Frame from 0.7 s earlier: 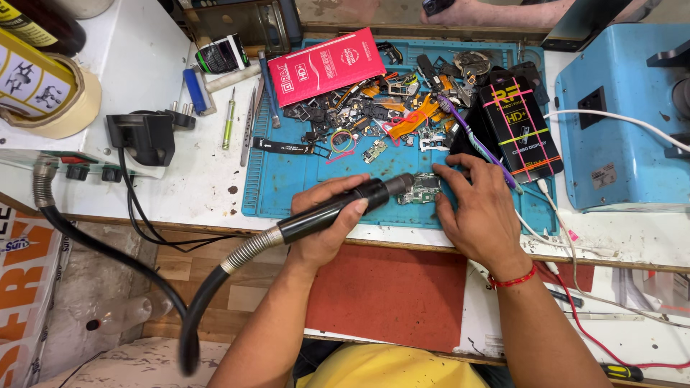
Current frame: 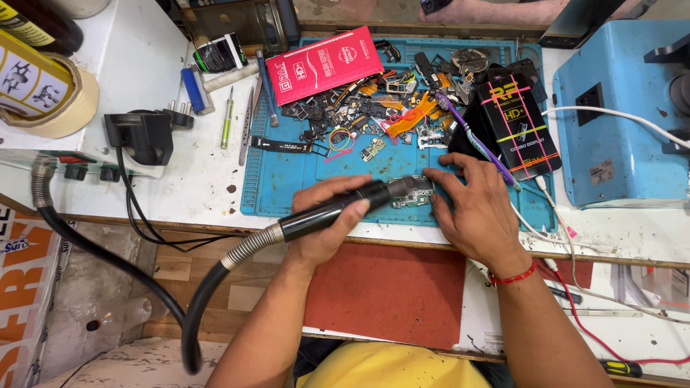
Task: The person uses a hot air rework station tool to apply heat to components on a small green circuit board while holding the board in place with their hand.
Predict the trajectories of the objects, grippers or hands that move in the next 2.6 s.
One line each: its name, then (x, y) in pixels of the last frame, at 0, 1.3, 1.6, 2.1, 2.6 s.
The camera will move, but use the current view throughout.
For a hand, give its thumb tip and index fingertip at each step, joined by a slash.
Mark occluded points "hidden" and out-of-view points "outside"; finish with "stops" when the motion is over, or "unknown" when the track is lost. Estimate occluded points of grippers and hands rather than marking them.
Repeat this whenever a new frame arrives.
black hot air gun with hose: (335, 210) (327, 208) (322, 203) (328, 210) (334, 218)
left hand: (366, 206)/(365, 181) (354, 195)/(360, 182) (347, 190)/(353, 176) (355, 196)/(357, 181) (362, 206)/(363, 186)

